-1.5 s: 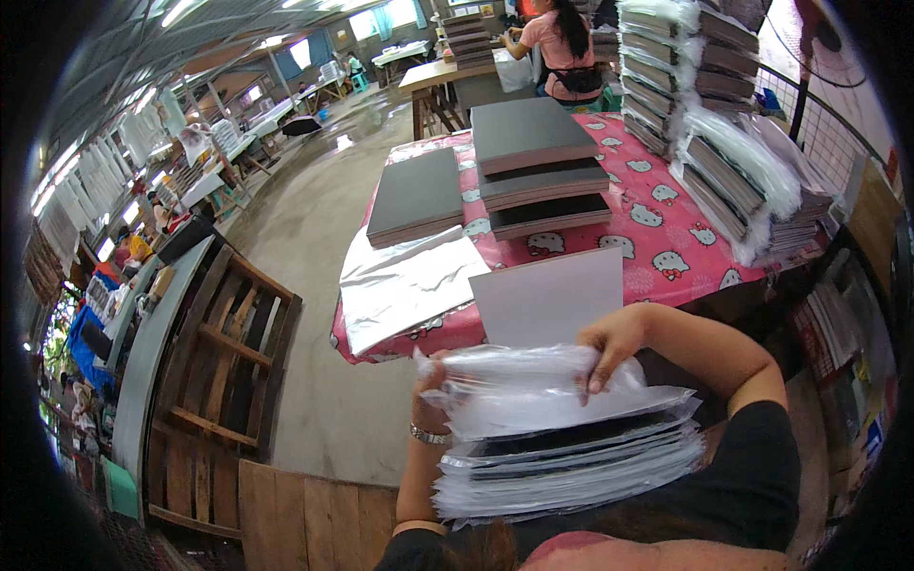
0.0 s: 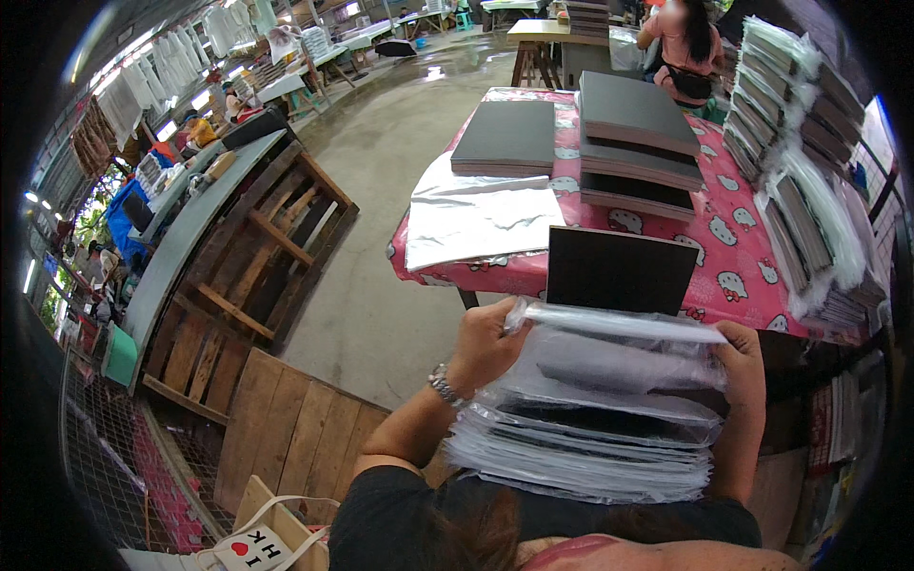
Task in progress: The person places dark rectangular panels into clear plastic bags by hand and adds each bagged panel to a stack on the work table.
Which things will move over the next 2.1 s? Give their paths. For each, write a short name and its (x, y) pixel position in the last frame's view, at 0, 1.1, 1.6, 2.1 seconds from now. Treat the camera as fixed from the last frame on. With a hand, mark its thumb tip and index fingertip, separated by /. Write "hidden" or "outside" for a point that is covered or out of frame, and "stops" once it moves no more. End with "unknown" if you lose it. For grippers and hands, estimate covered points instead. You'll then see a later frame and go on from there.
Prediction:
clear plastic bag: (617, 337) (591, 386) (581, 396) (581, 396)
rectangular panel with pale face: (617, 354) (591, 400) hidden hidden
left hand: (529, 319)/(525, 315) (535, 365)/(535, 366) (481, 334)/(480, 326) (552, 326)/(563, 301)
right hand: (708, 342)/(705, 335) (660, 386)/(656, 378) (656, 379)/(648, 374) (578, 349)/(578, 286)

